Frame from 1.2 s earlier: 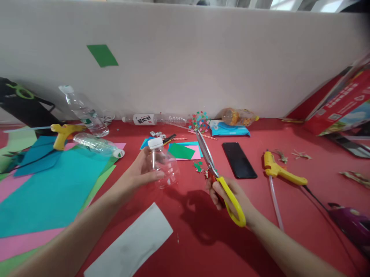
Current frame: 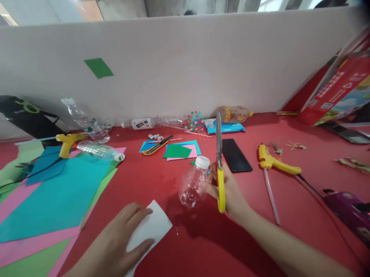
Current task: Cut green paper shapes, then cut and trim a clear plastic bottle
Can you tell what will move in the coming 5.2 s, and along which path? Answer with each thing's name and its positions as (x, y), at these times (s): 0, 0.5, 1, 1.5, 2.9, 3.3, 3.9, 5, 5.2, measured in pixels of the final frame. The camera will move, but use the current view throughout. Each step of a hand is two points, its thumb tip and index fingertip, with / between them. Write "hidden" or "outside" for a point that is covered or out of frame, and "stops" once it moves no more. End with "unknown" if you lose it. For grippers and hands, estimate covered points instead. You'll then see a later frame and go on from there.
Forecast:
clear plastic bottle top with white cap: (193, 183) (197, 180) (195, 182) (195, 181) (191, 169) (161, 141) (147, 119) (157, 131) (157, 131)
yellow-handled scissors: (220, 168) (226, 163) (222, 164) (223, 164) (212, 142) (208, 154) (202, 175) (200, 181) (200, 181)
white tissue: (142, 236) (151, 185) (159, 190) (161, 207) (162, 219) stops
left hand: (152, 241)/(155, 219) (159, 172)/(160, 173) (178, 200)/(182, 174) (181, 239)/(195, 197) (189, 163)/(193, 156) (155, 136)/(163, 134) (141, 119)/(149, 116) (151, 131)/(157, 122) (151, 131)/(155, 119)
right hand: (197, 184)/(211, 173) (202, 178)/(214, 171) (199, 178)/(212, 172) (201, 178)/(212, 171) (195, 155)/(205, 154) unknown

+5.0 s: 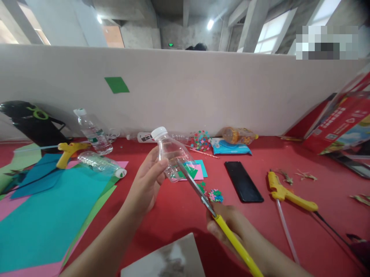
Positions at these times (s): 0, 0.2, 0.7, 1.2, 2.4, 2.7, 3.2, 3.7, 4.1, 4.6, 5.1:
clear plastic bottle top with white cap: (172, 155) (172, 155) (173, 156) (175, 155) (182, 161) (183, 162) (185, 164) (184, 163) (184, 162) (162, 153) (166, 156)
yellow-handled scissors: (216, 216) (216, 217) (217, 218) (217, 217) (220, 215) (220, 215) (222, 214) (221, 213) (219, 210) (224, 214) (222, 218)
left hand: (168, 156)/(172, 144) (167, 156)/(171, 142) (171, 159)/(172, 144) (171, 160)/(174, 145) (181, 169)/(179, 149) (179, 170)/(178, 150) (186, 174)/(184, 152) (185, 174)/(179, 152) (184, 171)/(180, 151) (160, 152)/(165, 142) (168, 156)/(170, 145)
right hand: (205, 222)/(219, 232) (206, 222)/(219, 232) (210, 220)/(220, 232) (208, 222)/(219, 232) (210, 218)/(223, 232) (205, 217)/(223, 232) (210, 216)/(225, 232) (209, 216)/(228, 230) (210, 214)/(226, 230) (218, 225)/(226, 235) (214, 226)/(227, 237)

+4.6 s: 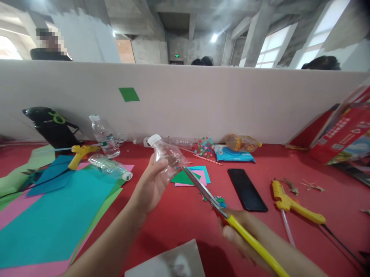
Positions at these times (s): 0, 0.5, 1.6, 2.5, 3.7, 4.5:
clear plastic bottle top with white cap: (169, 158) (173, 160) (175, 160) (175, 159) (179, 162) (183, 165)
left hand: (168, 157)/(172, 147) (175, 160)/(176, 150) (178, 162)/(177, 147) (180, 168)/(181, 153) (185, 172)/(185, 151) (189, 180)/(189, 160)

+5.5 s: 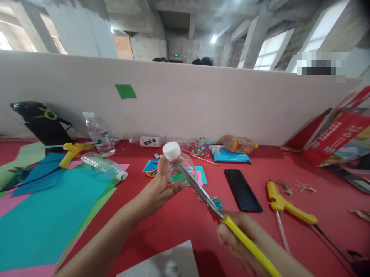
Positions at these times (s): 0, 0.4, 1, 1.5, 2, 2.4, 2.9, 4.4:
yellow-handled scissors: (224, 219) (221, 221) (224, 219) (221, 216) (218, 210) (233, 197) (227, 201) (219, 225)
left hand: (184, 182)/(177, 153) (184, 181)/(180, 154) (184, 183)/(180, 157) (184, 183)/(181, 158) (180, 169)/(177, 155) (174, 159)/(179, 154) (183, 162)/(187, 155) (181, 171)/(181, 160)
right hand: (219, 222)/(231, 241) (215, 223)/(230, 237) (219, 221)/(228, 240) (207, 220)/(226, 235) (207, 215)/(226, 233) (224, 197)/(231, 218) (218, 209)/(233, 220) (211, 237)/(222, 251)

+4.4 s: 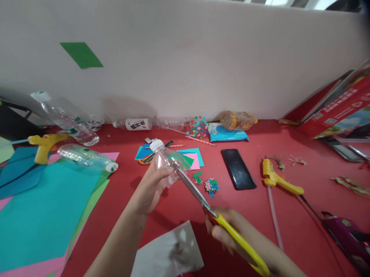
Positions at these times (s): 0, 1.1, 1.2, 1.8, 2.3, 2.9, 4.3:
clear plastic bottle top with white cap: (169, 162) (168, 167) (168, 166) (164, 165) (167, 167) (168, 170) (175, 174)
yellow-handled scissors: (217, 216) (214, 219) (213, 219) (211, 220) (212, 220) (211, 222) (212, 219)
left hand: (174, 166)/(173, 151) (173, 170)/(171, 156) (173, 171)/(170, 156) (171, 173)/(167, 155) (172, 176)/(168, 158) (173, 179)/(170, 160) (180, 185)/(176, 164)
right hand: (210, 234)/(219, 236) (203, 225)/(218, 236) (202, 226)/(218, 235) (200, 226)/(218, 237) (201, 226)/(218, 236) (200, 227)/(217, 239) (203, 222)/(217, 237)

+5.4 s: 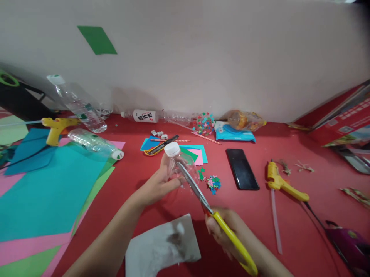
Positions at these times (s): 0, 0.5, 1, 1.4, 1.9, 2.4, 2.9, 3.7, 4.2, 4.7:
clear plastic bottle top with white cap: (180, 165) (180, 166) (179, 165) (169, 155) (166, 154) (165, 156) (162, 174) (154, 176) (152, 175) (153, 172)
yellow-handled scissors: (213, 214) (215, 211) (215, 212) (220, 205) (216, 210) (215, 207) (209, 204) (207, 214) (206, 221) (210, 217)
left hand: (184, 177)/(182, 159) (184, 176)/(182, 159) (183, 176)/(183, 157) (174, 162)/(171, 146) (163, 156)/(168, 142) (165, 159)/(169, 141) (163, 175)/(167, 165) (153, 173)/(158, 161) (154, 172)/(158, 164) (153, 170)/(156, 160)
right hand: (204, 215)/(215, 233) (207, 213)/(214, 232) (203, 212)/(215, 234) (214, 209)/(214, 227) (208, 216)/(218, 229) (207, 213)/(214, 224) (199, 213)/(212, 217) (196, 229)/(211, 229) (194, 240)/(214, 236) (206, 235)/(213, 238)

